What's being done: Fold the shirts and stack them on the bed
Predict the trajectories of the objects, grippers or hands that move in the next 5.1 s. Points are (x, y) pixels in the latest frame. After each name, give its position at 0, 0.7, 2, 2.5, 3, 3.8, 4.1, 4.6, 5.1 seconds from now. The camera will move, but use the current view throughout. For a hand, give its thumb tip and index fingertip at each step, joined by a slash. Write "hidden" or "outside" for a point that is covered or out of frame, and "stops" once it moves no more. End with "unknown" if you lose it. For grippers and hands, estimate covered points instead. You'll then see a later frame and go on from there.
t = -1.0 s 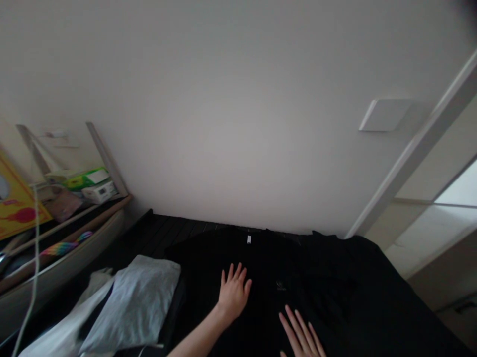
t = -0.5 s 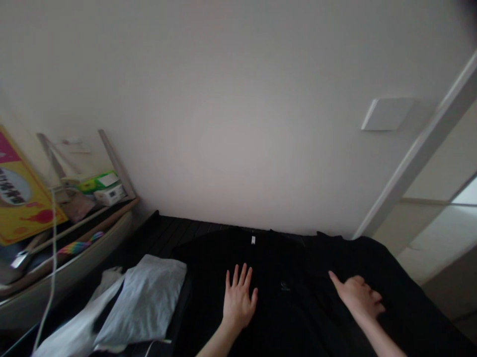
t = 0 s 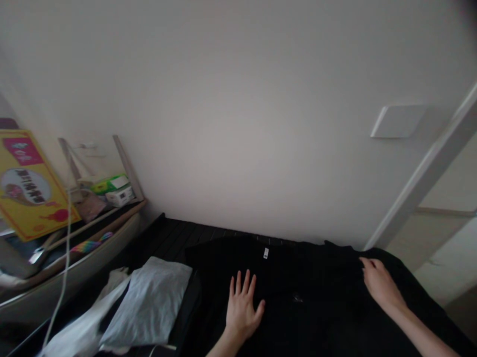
large black T-shirt: (276, 302) (277, 317) (275, 336) (296, 348) outside outside outside outside outside
left hand: (264, 302)/(257, 274) (265, 301)/(256, 274) (214, 261)/(214, 242) (280, 305)/(282, 279) outside/(235, 350) outside outside outside outside
right hand: (363, 267)/(360, 259) (357, 285)/(363, 279) outside/(326, 351) outside/(332, 353) outside/(335, 356) outside outside outside (256, 310)/(261, 288)

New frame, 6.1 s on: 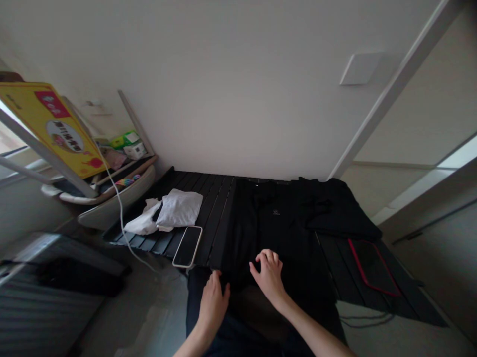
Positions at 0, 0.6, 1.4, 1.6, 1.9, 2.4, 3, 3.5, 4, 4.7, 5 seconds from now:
large black T-shirt: (268, 236) (273, 251) (277, 237) (277, 229) (272, 223) (253, 220) (256, 226) (259, 237) (260, 241) (258, 246) (258, 235)
left hand: (225, 282)/(224, 275) (228, 287)/(228, 302) (257, 240)/(254, 225) (258, 242)/(254, 225) (257, 239)/(253, 222) (255, 238)/(249, 222) (256, 239)/(251, 226) (238, 260)/(247, 250) (223, 270)/(243, 262) (240, 266)/(242, 259) (246, 269)/(247, 249)
right hand: (255, 261)/(257, 264) (246, 284)/(256, 258) (300, 219)/(309, 210) (304, 206)/(314, 203) (288, 196)/(296, 190) (239, 211)/(238, 201) (277, 248)/(274, 242) (272, 311)/(255, 297) (295, 295)/(267, 277) (282, 267)/(277, 259) (275, 255)/(277, 258)

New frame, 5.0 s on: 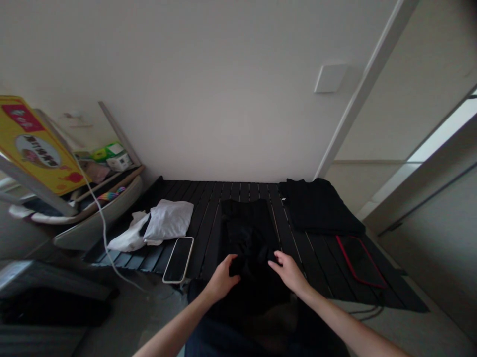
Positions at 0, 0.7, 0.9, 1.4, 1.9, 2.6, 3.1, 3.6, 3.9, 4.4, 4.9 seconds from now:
large black T-shirt: (248, 243) (248, 234) (247, 234) (258, 235) (322, 186) (326, 204) stops
small light grey shirt: (170, 220) (170, 220) (170, 220) (170, 220) (170, 220) (170, 220) (171, 215) (267, 225) (266, 230) (259, 222) (263, 219)
left hand: (240, 279)/(240, 258) (239, 228)/(236, 217) (235, 228)/(230, 217) (245, 241)/(252, 224) (309, 197)/(304, 177) (208, 222)/(205, 212) (191, 215)/(194, 214) (232, 190)/(232, 193) (229, 209)/(228, 201) (260, 215)/(259, 211) (241, 208)/(239, 215)
right hand: (268, 261)/(271, 264) (253, 226)/(258, 215) (258, 226)/(264, 216) (272, 234)/(261, 221) (334, 181)/(337, 171) (310, 213)/(314, 205) (310, 221)/(313, 212) (275, 230)/(270, 226) (280, 230)/(277, 224) (277, 215)/(283, 209) (279, 218)/(279, 214)

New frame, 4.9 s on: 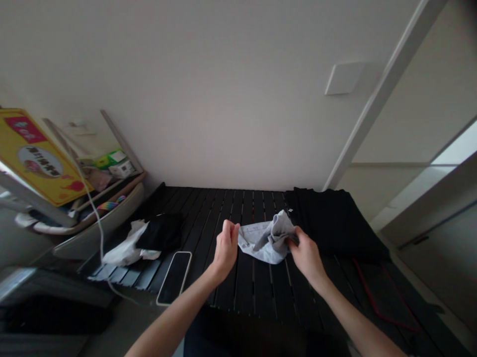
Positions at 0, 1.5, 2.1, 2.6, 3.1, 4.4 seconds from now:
small light grey shirt: (266, 240) (250, 250) (236, 227) (237, 229) (243, 231) (242, 244)
left hand: (241, 228)/(239, 236) (204, 240)/(211, 243) (195, 197)/(192, 193) (237, 240)/(237, 228) (237, 225)/(237, 222) unknown
right hand: (285, 239)/(285, 234) (296, 241)/(296, 244) (283, 204)/(283, 203) (250, 260)/(242, 249) (276, 252)/(271, 245) (229, 273)/(225, 273)

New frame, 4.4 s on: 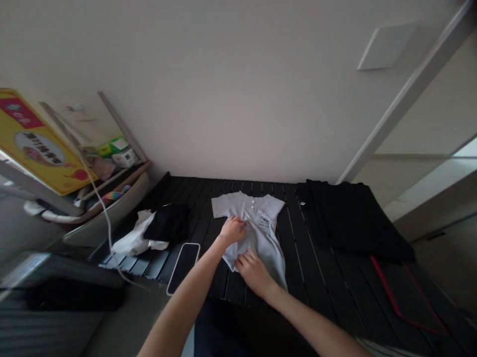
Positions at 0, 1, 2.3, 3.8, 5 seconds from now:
small light grey shirt: (252, 238) (256, 251) (260, 252) (272, 259) (269, 253)
right hand: (239, 267)/(235, 267) (288, 226)/(300, 214) (223, 300)/(219, 288) (268, 210)/(266, 206) (244, 200)/(245, 196)

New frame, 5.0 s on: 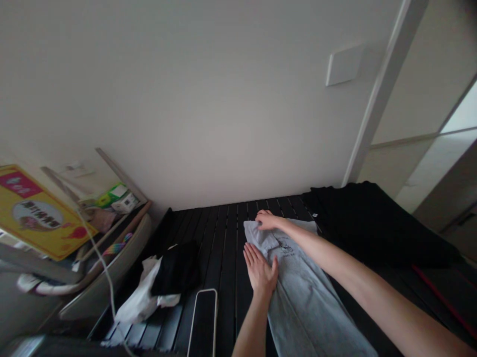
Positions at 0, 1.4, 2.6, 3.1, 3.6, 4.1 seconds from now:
small light grey shirt: (298, 286) (292, 300) (303, 333) (291, 303) (292, 298) (358, 242)
left hand: (275, 257)/(253, 244) (265, 257)/(260, 242) outside (279, 287)/(273, 264) (278, 309)/(277, 287) (350, 256)/(358, 237)
right hand: (255, 224)/(254, 219) (261, 240)/(258, 239) outside (291, 287)/(287, 264) (311, 303)/(296, 283) (372, 245)/(353, 235)

